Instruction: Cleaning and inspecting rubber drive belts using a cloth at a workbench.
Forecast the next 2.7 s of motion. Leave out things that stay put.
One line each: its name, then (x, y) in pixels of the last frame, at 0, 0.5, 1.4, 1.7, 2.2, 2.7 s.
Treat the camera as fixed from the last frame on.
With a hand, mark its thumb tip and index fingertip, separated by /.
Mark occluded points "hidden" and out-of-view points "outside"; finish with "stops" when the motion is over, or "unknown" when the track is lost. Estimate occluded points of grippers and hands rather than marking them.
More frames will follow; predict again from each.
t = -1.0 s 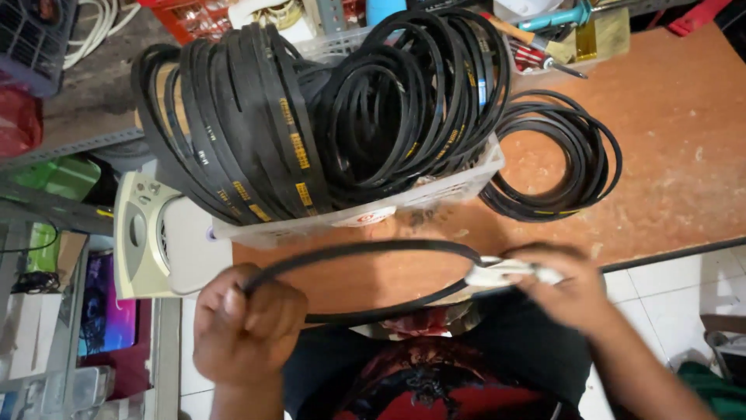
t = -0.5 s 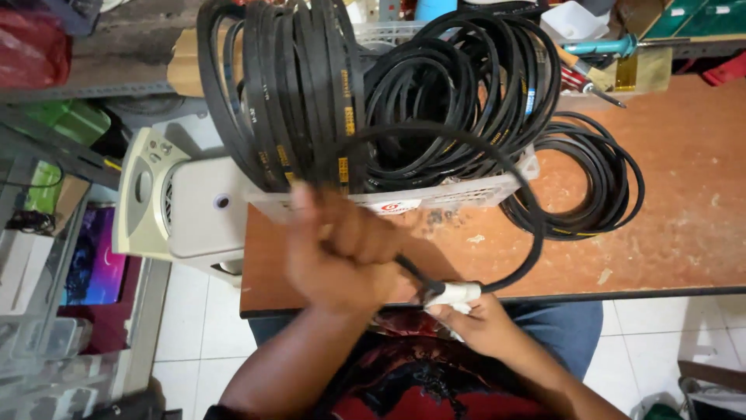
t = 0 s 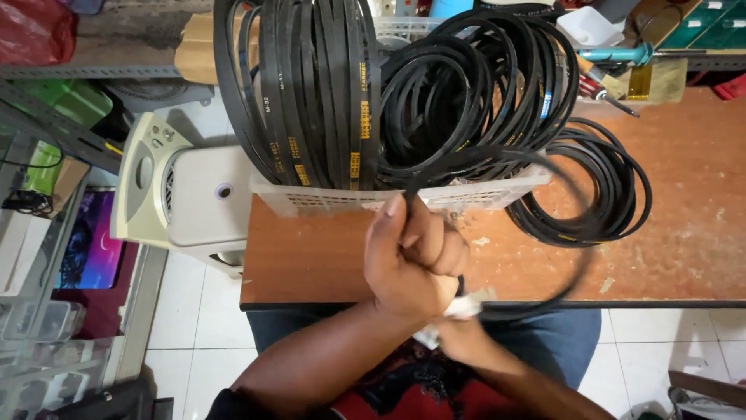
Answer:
black rubber drive belt: (499, 231) (425, 210) (464, 232) (504, 287) (433, 266) (390, 237)
white cleaning cloth: (452, 315) (493, 305) (475, 279) (645, 299) (577, 265) (528, 258)
left hand: (394, 202)/(411, 246) (322, 203)/(324, 247) (445, 294)/(435, 300) (433, 299)/(426, 296) (361, 259)/(356, 263) (301, 212)/(301, 234)
right hand: (429, 307)/(427, 292) (507, 302)/(508, 291) (446, 331)/(449, 317) (673, 311)/(669, 275) (606, 278)/(597, 249) (553, 264)/(549, 253)

